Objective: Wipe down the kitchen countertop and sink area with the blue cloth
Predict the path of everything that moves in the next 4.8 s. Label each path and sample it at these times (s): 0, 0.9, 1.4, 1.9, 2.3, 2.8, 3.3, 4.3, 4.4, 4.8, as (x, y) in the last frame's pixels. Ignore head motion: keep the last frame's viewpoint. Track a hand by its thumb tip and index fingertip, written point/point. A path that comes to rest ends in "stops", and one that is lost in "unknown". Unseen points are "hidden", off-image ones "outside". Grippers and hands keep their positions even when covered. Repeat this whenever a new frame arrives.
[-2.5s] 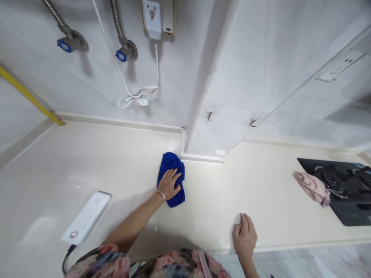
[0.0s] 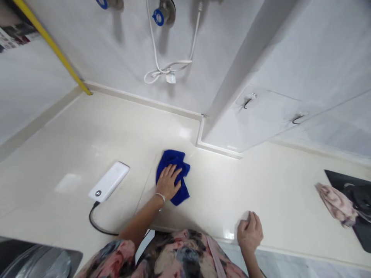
blue cloth: (174, 175) (177, 144) (200, 176) (188, 142) (195, 135) (198, 126) (192, 143) (246, 173) (249, 169) (231, 166)
left hand: (179, 180)/(181, 169) (188, 150)/(182, 140) (204, 181)/(207, 174) (184, 138)/(186, 138) (197, 134)/(198, 129) (200, 127)/(201, 122) (194, 147)/(198, 141) (249, 187)/(253, 181) (252, 183)/(256, 177) (233, 174)/(237, 169)

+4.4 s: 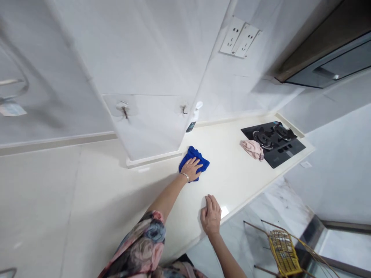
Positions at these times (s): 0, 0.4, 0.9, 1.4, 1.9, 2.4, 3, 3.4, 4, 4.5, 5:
blue cloth: (194, 162) (178, 169) (108, 182) (109, 195) (116, 170) (117, 157) (113, 165) (112, 184) (117, 156) (115, 156) (123, 199)
left hand: (200, 173)/(202, 166) (181, 176)/(184, 168) (118, 186)/(116, 176) (113, 193)/(115, 182) (124, 170)/(122, 159) (123, 154)/(124, 145) (119, 162)/(117, 154) (116, 179)/(116, 170) (123, 150)/(123, 146) (121, 151)/(123, 146) (128, 192)/(131, 183)

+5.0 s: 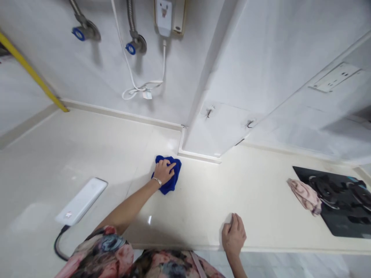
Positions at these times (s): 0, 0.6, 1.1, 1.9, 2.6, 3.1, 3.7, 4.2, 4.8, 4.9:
blue cloth: (168, 173) (165, 162) (169, 141) (133, 140) (147, 199) (144, 180) (148, 144) (149, 132) (162, 140) (166, 143)
left hand: (172, 170)/(175, 164) (169, 157)/(170, 152) (173, 137)/(173, 133) (136, 137)/(136, 132) (151, 195)/(153, 186) (147, 176)/(150, 170) (151, 140)/(152, 136) (151, 127)/(151, 125) (165, 139)/(166, 133) (169, 143)/(171, 137)

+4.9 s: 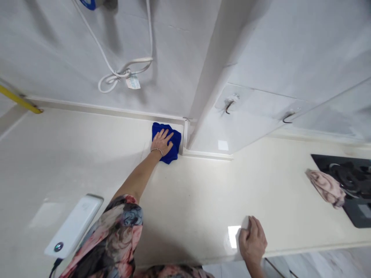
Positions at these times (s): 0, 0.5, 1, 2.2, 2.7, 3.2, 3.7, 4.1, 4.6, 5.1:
blue cloth: (166, 142) (176, 178) (203, 188) (241, 183) (223, 231) (208, 242) (218, 221) (225, 211) (285, 264) (285, 264)
left hand: (170, 142)/(172, 134) (181, 175)/(183, 164) (207, 187)/(208, 174) (241, 184)/(245, 175) (222, 228)/(229, 214) (208, 239)/(213, 223) (221, 220)/(221, 204) (229, 209)/(224, 193) (294, 269)/(274, 243) outside/(271, 246)
right hand: (247, 230)/(251, 218) (246, 229)/(249, 216) (246, 227)/(250, 214) (247, 227)/(252, 214) (246, 226)/(251, 213) (245, 226)/(249, 212) (246, 226)/(250, 213) (258, 241)/(249, 234) unknown

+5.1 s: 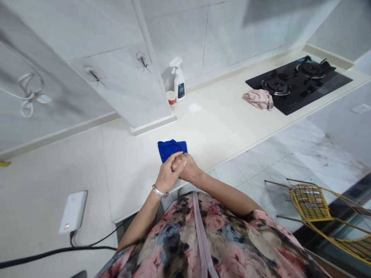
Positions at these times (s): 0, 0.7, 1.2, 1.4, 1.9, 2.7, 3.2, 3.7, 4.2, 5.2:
blue cloth: (173, 151) (180, 146) (197, 113) (197, 112) (196, 136) (225, 108) (223, 104) stops
white spray bottle: (179, 80) (179, 80) (179, 80) (179, 80) (179, 80) (179, 80) (177, 78) (185, 77) stops
red and white paper cup: (171, 98) (171, 98) (171, 98) (171, 98) (171, 98) (171, 98) (171, 98) (171, 98) (171, 98) (182, 96)
left hand: (186, 163)/(184, 153) (186, 149)/(182, 139) (201, 116)/(199, 109) (201, 116)/(198, 109) (186, 141)/(184, 133) (155, 145)/(147, 145) stops
right hand: (173, 165)/(174, 167) (208, 173)/(205, 175) (237, 203)/(229, 202) (240, 212)/(235, 214) (198, 137)/(197, 127) (219, 110)/(223, 104) (174, 88)/(185, 78) (181, 85)/(189, 80) (179, 100)/(183, 95) (180, 99)/(185, 96)

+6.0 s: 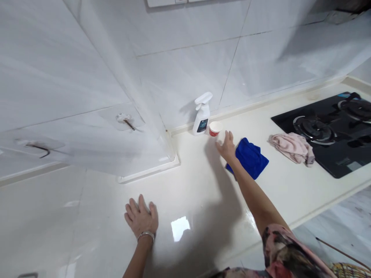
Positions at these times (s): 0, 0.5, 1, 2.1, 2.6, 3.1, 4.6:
blue cloth: (249, 159) (208, 174) (184, 144) (176, 137) (182, 151) (189, 165) (206, 166)

